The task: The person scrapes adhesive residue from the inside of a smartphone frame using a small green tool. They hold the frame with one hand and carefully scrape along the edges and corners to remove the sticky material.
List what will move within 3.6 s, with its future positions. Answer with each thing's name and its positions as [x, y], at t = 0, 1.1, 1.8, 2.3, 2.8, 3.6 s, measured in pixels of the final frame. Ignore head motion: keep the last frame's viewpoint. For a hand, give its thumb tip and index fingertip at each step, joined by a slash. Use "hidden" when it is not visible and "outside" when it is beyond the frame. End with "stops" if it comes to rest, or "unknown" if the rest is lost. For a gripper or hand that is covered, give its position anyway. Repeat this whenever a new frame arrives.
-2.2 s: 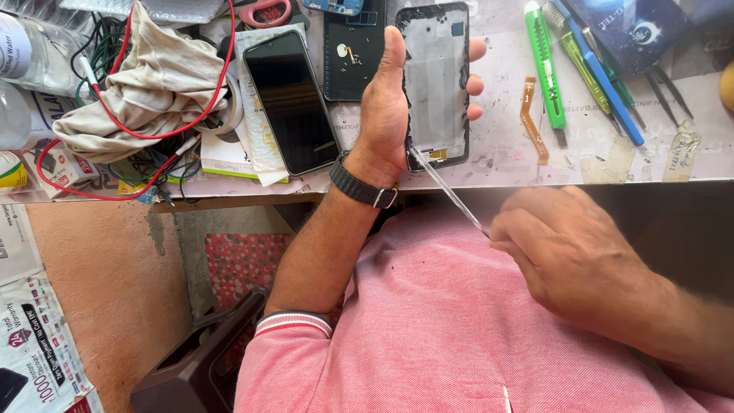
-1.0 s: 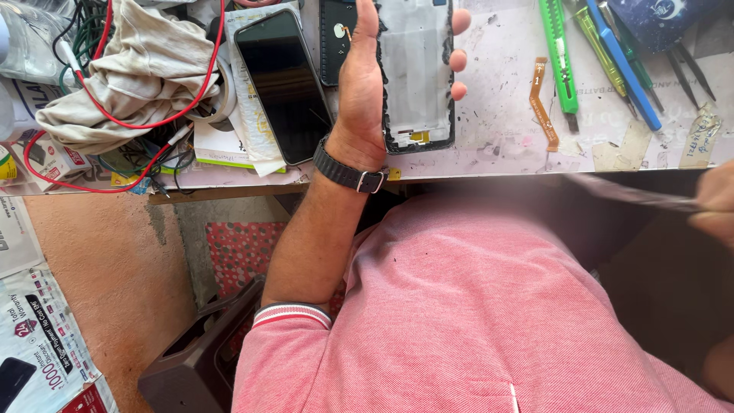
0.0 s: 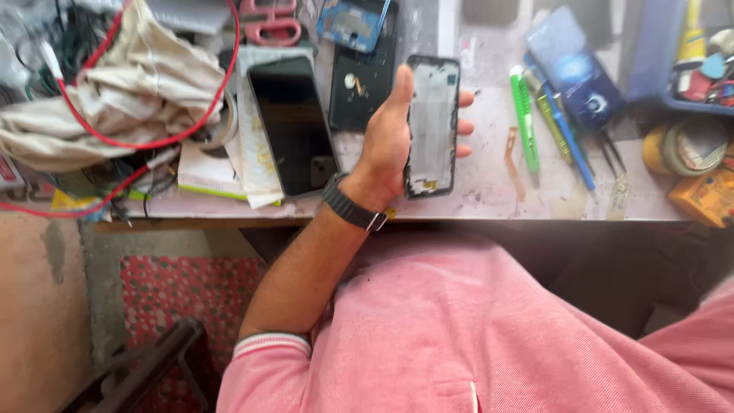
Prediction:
left hand: [399, 70]/[455, 78] [390, 84]/[430, 76] [383, 83]/[447, 87] [388, 78]/[458, 80] [388, 75]/[455, 76] [440, 114]/[465, 94]
right hand: [570, 116]/[582, 99] [425, 192]/[430, 186] [503, 162]/[503, 168] [545, 102]/[553, 105] [546, 104]/[554, 96] [605, 151]/[622, 160]

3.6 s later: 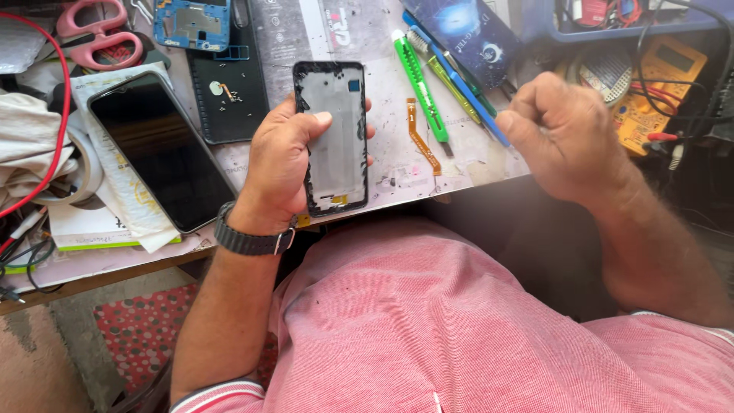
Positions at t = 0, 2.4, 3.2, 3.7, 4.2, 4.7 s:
smartphone frame: [334, 140] [343, 158] [333, 143] [330, 144] [335, 146] [336, 144]
right hand: [503, 115]/[524, 121] [487, 132]/[491, 113] [430, 151]/[439, 138] [440, 118]/[446, 113] [465, 134]/[473, 118] [467, 123]/[467, 103]

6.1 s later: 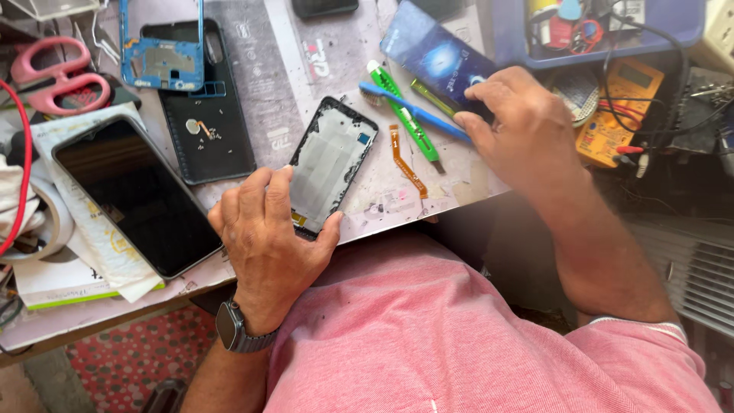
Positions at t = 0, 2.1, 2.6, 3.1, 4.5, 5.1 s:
smartphone frame: [328, 164] [297, 160] [302, 161] hidden [316, 182] [314, 186]
green precision screwdriver: hidden hidden hidden [284, 403] [374, 216] [378, 211]
blue plastic pry tool: [419, 112] [405, 140] stops
dark blue printed card: [442, 60] hidden hidden [401, 101] stops
left hand: [336, 216]/[289, 168] [323, 215]/[255, 166] [309, 199]/[271, 174] [289, 190]/[266, 166] [313, 241]/[279, 212] [308, 247]/[276, 229]
right hand: [462, 124]/[475, 99] [440, 118]/[439, 105] [369, 247]/[359, 225] [288, 395]/[271, 393] [360, 224]/[366, 200] [365, 219]/[373, 198]

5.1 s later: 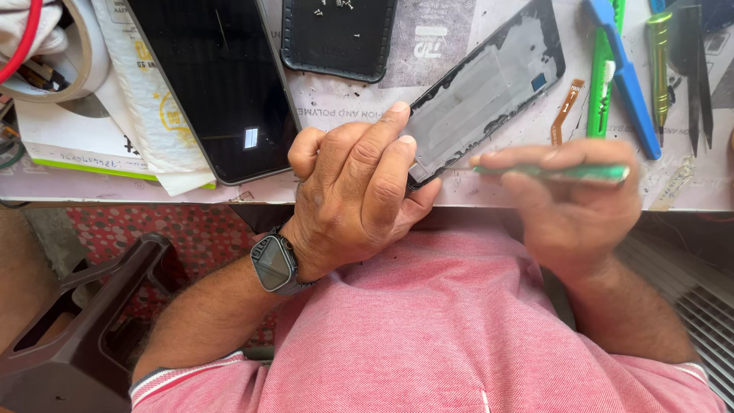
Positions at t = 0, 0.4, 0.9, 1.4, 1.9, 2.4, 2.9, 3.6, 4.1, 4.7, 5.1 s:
smartphone frame: [482, 94] [482, 90] [481, 88] [482, 89] [477, 91] [480, 86] [478, 86] [480, 88] [478, 85] stops
green precision screwdriver: [550, 172] [547, 170] [561, 159] [537, 172] [553, 163] [523, 183] [553, 166] [556, 168] [603, 133] [604, 128] [598, 125]
left hand: [423, 176]/[407, 140] [425, 176]/[407, 145] [425, 172]/[404, 148] [432, 171]/[405, 148] [430, 170]/[401, 148] [432, 169]/[399, 146] [435, 170]/[400, 145] [440, 171]/[402, 145] [440, 169]/[404, 137] [440, 164]/[404, 129] [440, 163]/[403, 129]
right hand: [518, 172]/[559, 152] [517, 165]/[555, 145] [519, 165]/[561, 146] [502, 175]/[543, 155] [508, 168]/[550, 149] [498, 172]/[539, 152] [501, 178]/[544, 160] [513, 168]/[553, 149] [568, 123]/[623, 103] [564, 125]/[618, 106] [558, 127]/[616, 107]

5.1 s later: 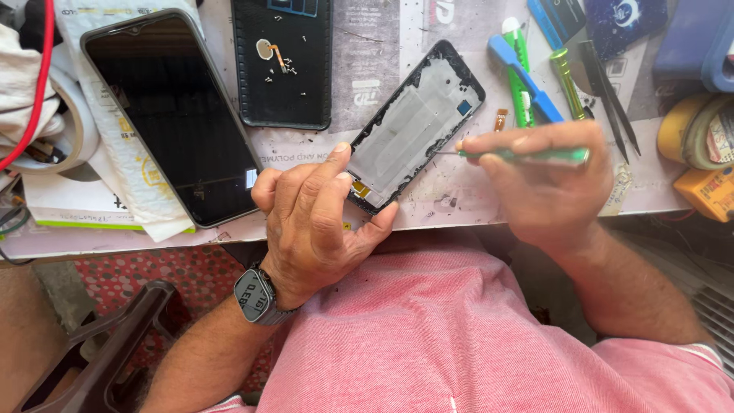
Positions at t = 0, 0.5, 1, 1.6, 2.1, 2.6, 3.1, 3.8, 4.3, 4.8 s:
green precision screwdriver: [520, 155] [520, 197] [505, 199] [507, 207] [504, 203] [521, 193] [515, 197] [519, 197] [513, 203] [503, 215]
left hand: [391, 199]/[345, 179] [393, 202]/[359, 146] [395, 199]/[356, 168] [398, 197]/[356, 175] stops
right hand: [489, 158]/[530, 140] [460, 180]/[481, 167] [453, 179]/[477, 169] [461, 182]/[475, 170] [456, 175]/[478, 166] [459, 179]/[478, 168] [459, 175]/[485, 168] [461, 173]/[483, 165] [456, 178]/[482, 170] [454, 186]/[478, 180]

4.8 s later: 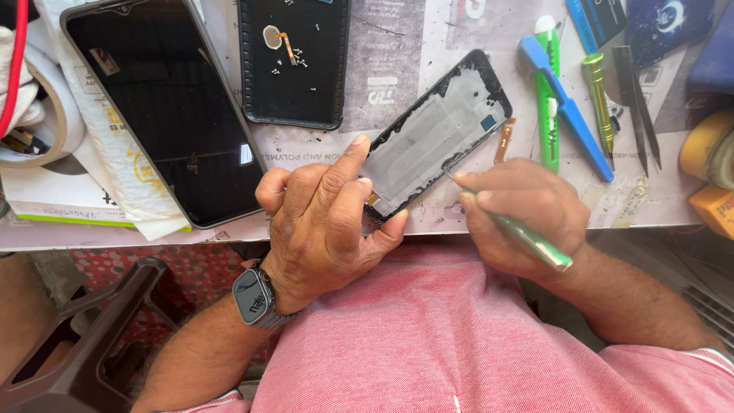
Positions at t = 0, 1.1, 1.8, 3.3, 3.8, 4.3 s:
green precision screwdriver: [514, 229] [537, 211] [553, 190] [570, 184] [549, 204] [518, 184]
right hand: [463, 194]/[490, 192] [475, 191]/[494, 182] [484, 174]/[502, 165] [513, 150]/[545, 149] [505, 166]/[529, 159] [509, 149]/[503, 133]

